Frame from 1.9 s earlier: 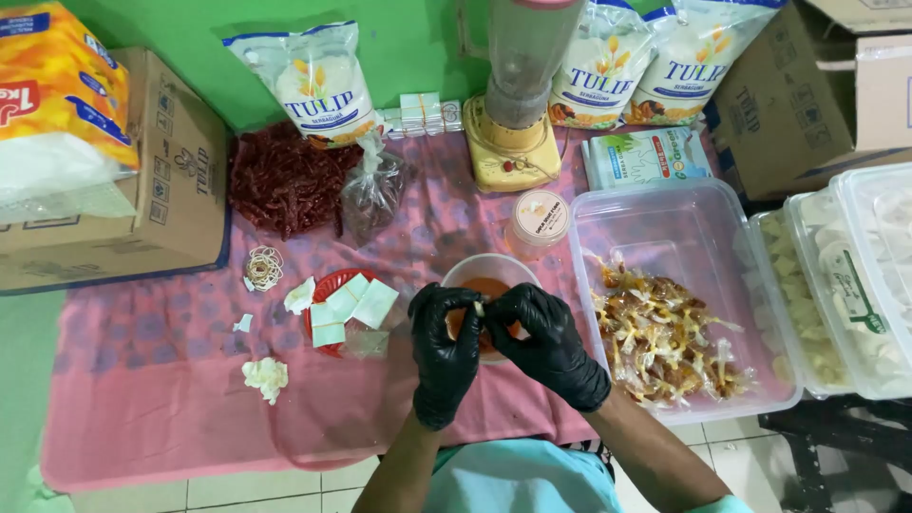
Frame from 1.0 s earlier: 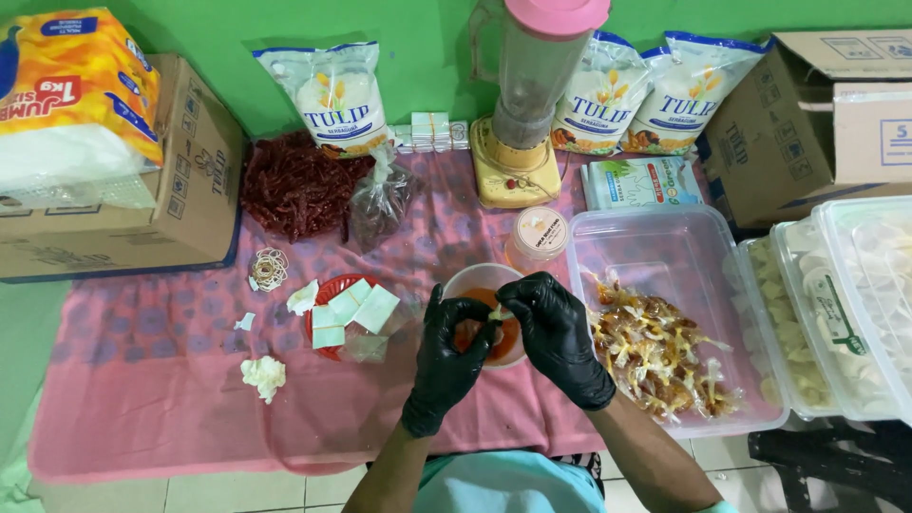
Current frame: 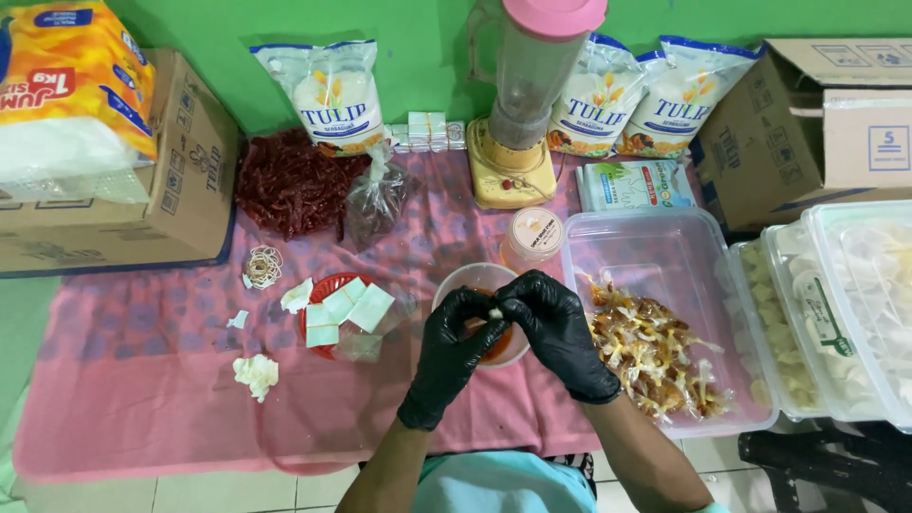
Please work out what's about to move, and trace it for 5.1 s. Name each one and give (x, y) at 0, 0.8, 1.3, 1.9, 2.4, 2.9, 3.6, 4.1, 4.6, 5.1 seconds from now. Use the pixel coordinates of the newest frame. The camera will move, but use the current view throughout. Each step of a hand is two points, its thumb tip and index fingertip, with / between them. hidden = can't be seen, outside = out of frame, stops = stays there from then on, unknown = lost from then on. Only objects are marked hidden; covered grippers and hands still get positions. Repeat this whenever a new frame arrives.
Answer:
small plastic sauce bag: (490, 316) (486, 318) (499, 316) (504, 315) (488, 307) (486, 297) (510, 312) (698, 327) hidden hidden
left hand: (507, 322)/(492, 302) (497, 319)/(488, 313) (504, 326)/(495, 316) (512, 325)/(505, 317) (487, 307)/(482, 294) (494, 312)/(479, 289) (504, 323)/(494, 309) (360, 319)/(352, 305) (381, 317)/(377, 316) (392, 324)/(385, 314)
right hand: (499, 299)/(496, 300) (499, 296)/(497, 304) (516, 285)/(517, 287) (509, 282)/(510, 288) (487, 327)/(488, 289) (490, 308)/(490, 303) (501, 323)/(502, 308) (687, 307)/(681, 298) (653, 334)/(645, 313) (558, 331)/(552, 317)

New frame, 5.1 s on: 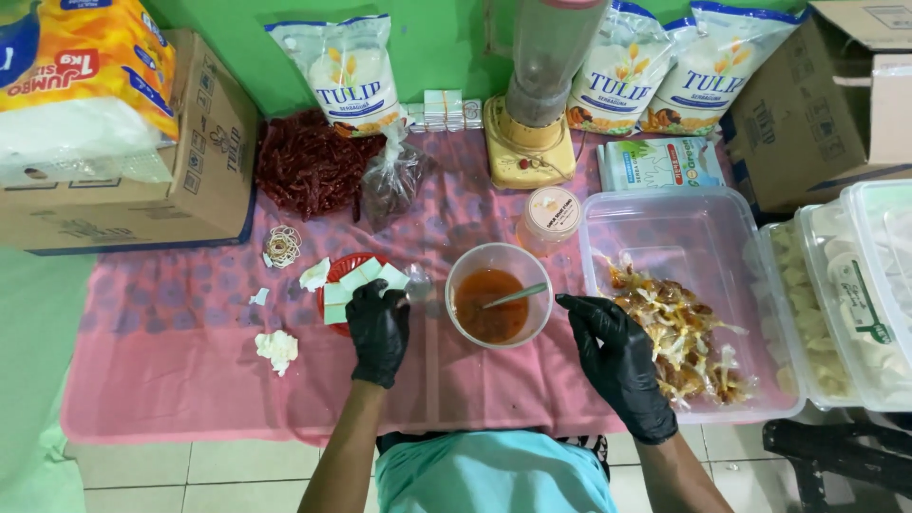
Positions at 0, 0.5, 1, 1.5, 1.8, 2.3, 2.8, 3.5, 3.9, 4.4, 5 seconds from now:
small plastic sauce bag: hidden (397, 290) (422, 226) (487, 271) (497, 254) (508, 253) (503, 254) (496, 241) (501, 248) (481, 241) (500, 270)
left hand: (407, 306)/(400, 297) (407, 299)/(392, 277) (409, 250)/(408, 244) (484, 278)/(481, 264) (477, 266)/(475, 270) (467, 253)/(473, 272) (474, 268)/(468, 285) (510, 268)/(481, 249) (490, 264)/(486, 264) (500, 275)/(492, 274) (499, 285)/(493, 272)
right hand: (572, 315)/(566, 300) (550, 317)/(541, 304) (506, 288)/(522, 232) (499, 239)/(493, 242) (527, 217)/(522, 222) (563, 217)/(552, 226) (541, 227)/(546, 243) (497, 254)/(517, 250) (517, 247)/(514, 249) (514, 265)/(513, 257) (516, 275)/(510, 270)

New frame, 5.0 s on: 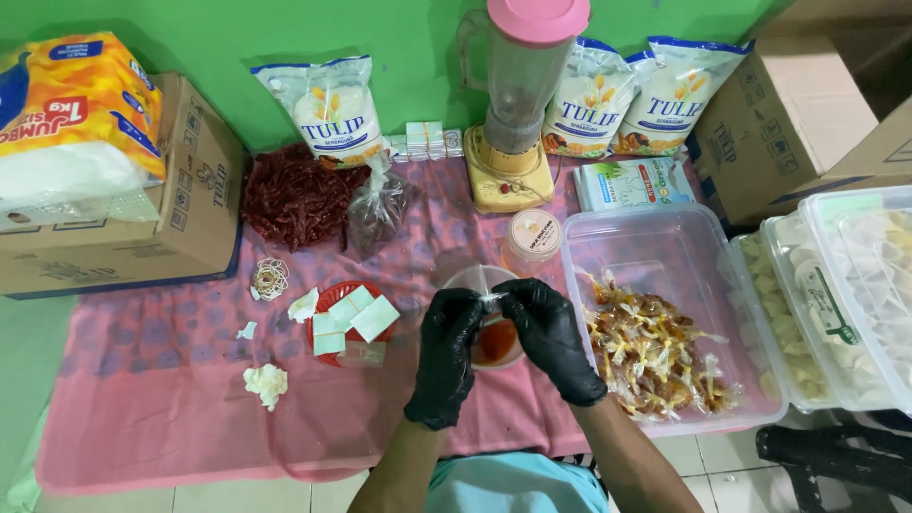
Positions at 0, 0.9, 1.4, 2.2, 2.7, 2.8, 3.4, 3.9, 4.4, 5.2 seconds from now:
small plastic sauce bag: (483, 292) (489, 329) (477, 322) (486, 319) (481, 305) (481, 309) (494, 315) (483, 316) (482, 319) (483, 324)
left hand: (483, 307)/(476, 295) (486, 326)/(479, 317) (476, 325)/(457, 293) (487, 323)/(471, 312) (478, 309)/(467, 313) (479, 311)/(467, 308) (494, 309)/(485, 305) (501, 334)/(481, 303) (503, 330)/(481, 287) (504, 331)/(495, 312)
right hand: (499, 296)/(493, 291) (492, 308)/(486, 303) (470, 330)/(470, 289) (497, 324)/(500, 295) (496, 340)/(481, 320) (502, 325)/(494, 307) (506, 346)/(500, 331) (501, 341)/(489, 317) (507, 337)/(493, 325) (495, 361)/(477, 333)

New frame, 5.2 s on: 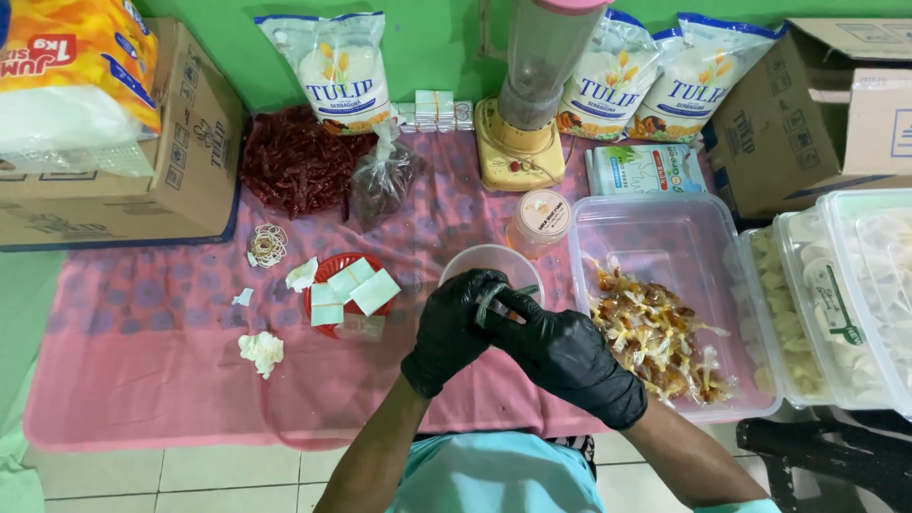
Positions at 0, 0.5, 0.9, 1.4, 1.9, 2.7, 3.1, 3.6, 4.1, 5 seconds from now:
small plastic sauce bag: (490, 304) (456, 301) (455, 308) (443, 307) (444, 304) (436, 295) (451, 294) (470, 298) (461, 295) (461, 299)
metal spoon: (524, 291) (508, 295) (493, 305) (483, 313) (484, 309) (503, 292) (515, 291) (492, 290) (488, 290) (490, 313)
left hand: (511, 311)/(504, 292) (480, 293)/(477, 285) (472, 290)/(468, 284) (462, 294)/(451, 288) (464, 293)/(450, 283) (461, 280)/(443, 269) (471, 278)/(452, 277) (487, 291)/(467, 279) (478, 285)/(464, 276) (480, 283)/(461, 275)
right hand: (501, 342)/(484, 312) (526, 298)/(519, 280) (480, 280)/(480, 269) (487, 286)/(488, 268) (492, 317)/(494, 297) (533, 290)/(527, 281) (556, 289)/(549, 279) (510, 295)/(520, 292) (518, 302)/(525, 293) (493, 307)/(499, 295)

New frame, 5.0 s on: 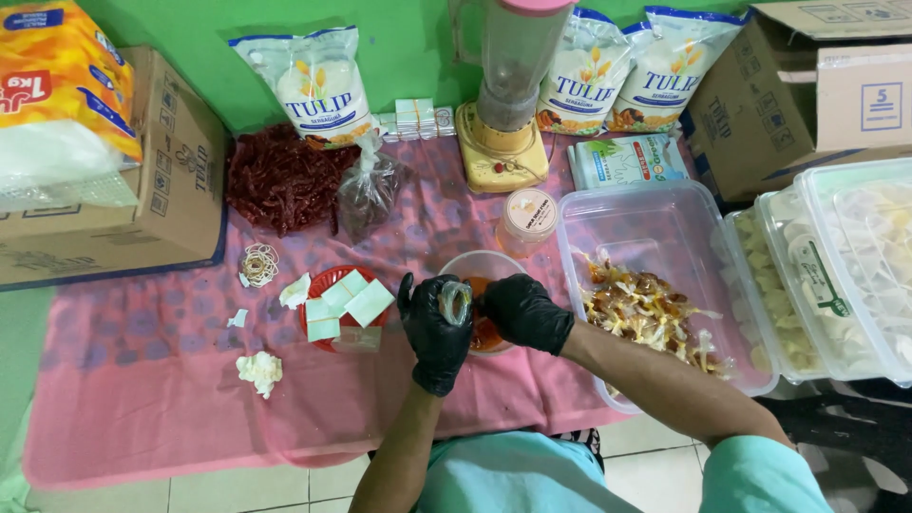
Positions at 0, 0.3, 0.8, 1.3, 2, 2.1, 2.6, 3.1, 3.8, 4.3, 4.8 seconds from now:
small plastic sauce bag: (455, 302) (446, 301) (423, 301) (433, 301) (455, 301) (455, 301) (453, 300) (398, 283) (410, 280) (396, 283) (387, 292)
metal spoon: (485, 313) (486, 319) (489, 301) (504, 298) (477, 298) (479, 298) (481, 293) (490, 299) (470, 302) (468, 311) (498, 296)
left hand: (472, 284)/(453, 278) (465, 281)/(446, 277) (446, 280)/(427, 276) (454, 281)/(433, 276) (474, 291)/(451, 280) (474, 292)/(454, 280) (474, 284)/(457, 279) (442, 277)/(434, 273) (418, 257)/(436, 249) (445, 273)/(446, 255) (408, 278)/(410, 266)
right hand: (488, 308)/(493, 295) (490, 311)/(487, 297) (518, 295)/(515, 287) (538, 292)/(530, 287) (500, 317)/(505, 306) (502, 325)/(505, 310) (523, 311)/(511, 290) (511, 294)/(510, 285) (482, 302)/(479, 277) (487, 316)/(491, 303) (528, 302)/(523, 286)

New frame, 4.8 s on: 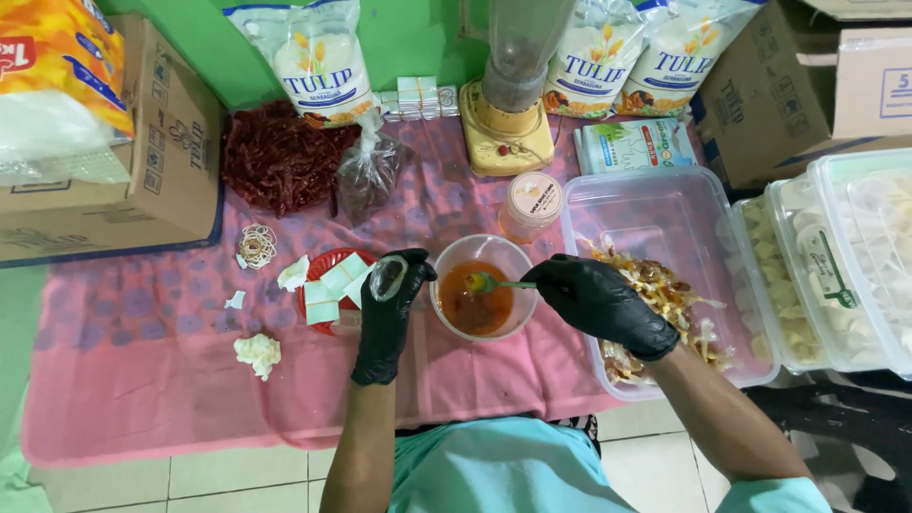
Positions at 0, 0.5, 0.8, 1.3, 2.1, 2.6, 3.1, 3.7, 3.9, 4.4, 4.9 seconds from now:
small plastic sauce bag: (388, 278) (439, 288) (453, 291) (446, 281) (425, 269) (473, 284) (475, 273) (469, 274) (470, 271) (469, 281) (469, 280)
metal spoon: (500, 284) (505, 277) (482, 289) (473, 287) (485, 288) hidden hidden hidden hidden hidden hidden
left hand: (409, 264)/(411, 252) (464, 280)/(450, 263) (469, 283)/(458, 268) (467, 273)/(456, 261) (469, 264)/(459, 256) (498, 289)/(483, 286) (483, 277)/(479, 270) (487, 285)/(477, 270) (484, 285)/(481, 277) (481, 283)/(478, 277) (483, 279)/(471, 270)
right hand: (530, 291)/(526, 274) (541, 285)/(536, 263) (506, 300)/(515, 295) (509, 309)/(507, 303) (497, 284)/(503, 278) (460, 307)/(454, 259) (454, 310)/(443, 244) (461, 289)/(458, 251) (466, 275)/(460, 241) (467, 287)/(460, 258) (463, 286)/(459, 257)

